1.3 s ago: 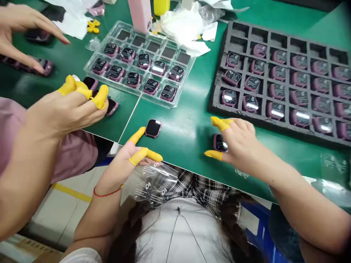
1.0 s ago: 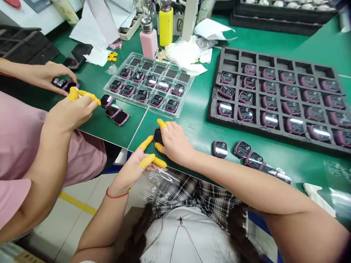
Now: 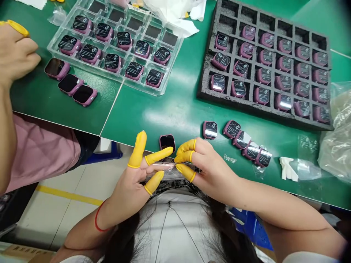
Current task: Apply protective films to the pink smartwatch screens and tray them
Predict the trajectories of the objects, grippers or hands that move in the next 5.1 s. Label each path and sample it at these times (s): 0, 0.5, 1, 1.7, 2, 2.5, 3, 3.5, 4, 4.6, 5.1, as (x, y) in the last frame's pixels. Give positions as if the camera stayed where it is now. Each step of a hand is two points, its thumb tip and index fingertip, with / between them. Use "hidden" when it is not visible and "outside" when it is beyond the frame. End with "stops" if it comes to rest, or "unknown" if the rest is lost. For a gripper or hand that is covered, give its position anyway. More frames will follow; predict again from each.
pink smartwatch: (167, 143) (167, 143) (167, 143) (167, 143) (167, 143) (167, 143) (167, 143) (167, 143) (167, 143) (169, 142) (207, 179)
clear film backing sheet: (170, 174) (172, 193) (173, 183) (173, 178) (173, 178) (173, 177) (172, 177) (172, 177) (172, 180) (172, 185) (218, 212)
printed protective film: hidden (176, 149) (168, 144) (168, 144) (168, 144) (168, 144) (168, 143) (168, 143) (168, 143) (169, 142) (206, 178)
left hand: (162, 171)/(135, 131) (153, 172)/(157, 147) (164, 174)/(175, 170) (162, 173)/(173, 160) (162, 173)/(173, 161) (161, 173)/(170, 152) (161, 171)/(170, 152) (159, 171)/(168, 156) (154, 168)/(158, 154) (162, 165)/(152, 139) (208, 194)/(205, 159)
right hand: (179, 163)/(178, 166) (183, 142)/(185, 149) (171, 133)/(176, 140) (171, 133)/(176, 140) (170, 134)/(177, 140) (170, 134)/(177, 140) (170, 134)/(178, 140) (173, 137)/(172, 130) (170, 156)/(165, 131) (169, 154)/(167, 138) (212, 200)/(199, 171)

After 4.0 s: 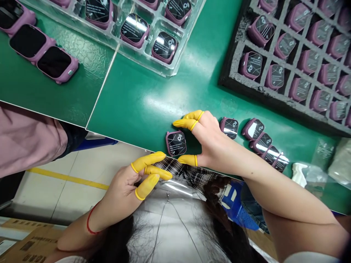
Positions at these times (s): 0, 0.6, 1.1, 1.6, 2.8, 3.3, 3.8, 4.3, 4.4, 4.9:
pink smartwatch: (176, 143) (178, 142) (230, 200) (263, 220) (273, 215) (276, 211) (268, 209) (268, 202) (273, 207) (269, 198)
clear film backing sheet: (181, 191) (180, 195) (239, 237) hidden hidden (273, 241) hidden hidden hidden (266, 232)
printed protective film: (177, 143) (179, 142) (231, 200) (264, 221) (274, 216) (277, 212) (269, 208) (270, 201) (275, 206) (270, 197)
left hand: (158, 174)/(164, 156) (170, 173)/(155, 134) (227, 215)/(226, 171) (249, 221)/(257, 198) (257, 218)/(265, 190) (263, 222)/(266, 188) (257, 216)/(252, 215) (261, 213)/(262, 184) (264, 215)/(266, 187) (264, 212)/(267, 207)
right hand: (177, 157)/(173, 126) (176, 156)/(176, 137) (246, 240)/(223, 190) (283, 232)/(259, 211) (304, 218)/(266, 203) (303, 226)/(268, 208) (283, 230)/(267, 206) (283, 219)/(263, 201) (289, 228)/(268, 205) (277, 206)/(261, 193)

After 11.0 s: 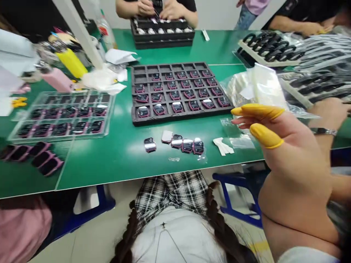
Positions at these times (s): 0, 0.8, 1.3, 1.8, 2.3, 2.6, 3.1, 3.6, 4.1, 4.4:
pink smartwatch: (150, 145) (150, 145) (150, 145) (150, 145) (150, 145) (150, 145) (150, 145) (169, 167) (171, 171) (170, 170)
pink smartwatch: (198, 147) (200, 148) (172, 171) (168, 171) (169, 167) (171, 167) (206, 148) stops
clear film backing sheet: hidden (126, 143) (120, 134) stops
right hand: (244, 124)/(241, 107) (200, 154)/(197, 142) (173, 183)/(168, 166) (174, 183)/(167, 172) (173, 175)/(175, 172) (174, 175)/(173, 170) (204, 149)/(208, 140) (169, 169)/(163, 160) (165, 174)/(164, 170) (163, 176)/(166, 170)

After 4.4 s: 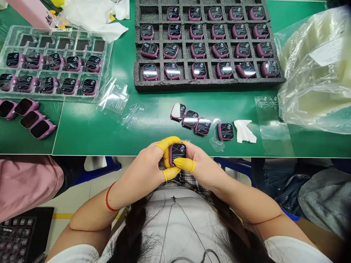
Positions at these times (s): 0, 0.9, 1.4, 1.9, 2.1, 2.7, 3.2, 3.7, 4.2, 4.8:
pink smartwatch: (178, 154) (181, 154) (167, 138) (167, 138) (167, 138) (167, 138) (167, 142) (188, 122) (171, 60) (145, 5)
pink smartwatch: (178, 112) (178, 112) (178, 112) (178, 112) (178, 112) (161, 109) (164, 139) (187, 120) (169, 51) outside
pink smartwatch: (190, 119) (190, 119) (190, 119) (190, 119) (190, 119) (190, 119) (190, 119) (192, 124) (176, 60) (147, 6)
pink smartwatch: (203, 126) (203, 126) (203, 126) (203, 126) (203, 126) (203, 126) (203, 126) (200, 128) (223, 80) outside
pink smartwatch: (225, 131) (225, 131) (225, 131) (225, 131) (225, 131) (225, 131) (232, 129) (208, 126) (248, 59) outside
left hand: (175, 164)/(182, 144) (178, 165)/(183, 144) (163, 141)/(166, 115) (134, 124)/(131, 97) (160, 121)/(168, 100) (163, 121)/(170, 92) (163, 147)/(175, 125) (185, 126)/(197, 112) (174, 64)/(187, 28) (152, 4)/outside
right hand: (169, 164)/(173, 154) (170, 167)/(173, 154) (208, 136)/(214, 114) (198, 132)/(203, 108) (190, 129)/(192, 107) (234, 125)/(246, 97) (224, 136)/(229, 116) (204, 136)/(205, 123) (224, 88)/(226, 60) outside

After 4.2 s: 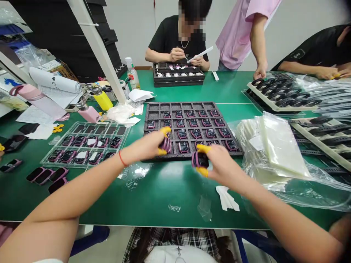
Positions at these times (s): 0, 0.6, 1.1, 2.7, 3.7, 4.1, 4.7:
pink smartwatch: (165, 144) (153, 108) (154, 104) (150, 110) stops
pink smartwatch: (163, 142) (152, 106) (153, 99) (184, 109) stops
pink smartwatch: (167, 147) (154, 112) (153, 115) stops
pink smartwatch: (197, 161) (167, 105) stops
pink smartwatch: (202, 159) (166, 101) (177, 104) (173, 109) stops
pink smartwatch: (58, 186) (58, 186) (58, 186) (58, 186) (162, 192) (182, 196) (185, 196)
pink smartwatch: hidden hidden hidden (58, 187) (138, 196) (158, 195) (159, 196)
clear film backing sheet: (134, 174) (134, 174) (134, 174) (134, 174) (134, 174) (125, 179) (117, 181)
left hand: (166, 150)/(173, 133) (156, 111)/(157, 105) (161, 106)/(160, 97) (36, 198)/(62, 179) (135, 209)/(137, 196) (114, 181)/(119, 168) (74, 178)/(73, 169)
right hand: (199, 165)/(195, 150) (163, 106)/(164, 100) (175, 109)/(173, 97) (97, 163)/(111, 154) (165, 199)/(158, 181) (180, 202)/(175, 182) (160, 203)/(157, 185)

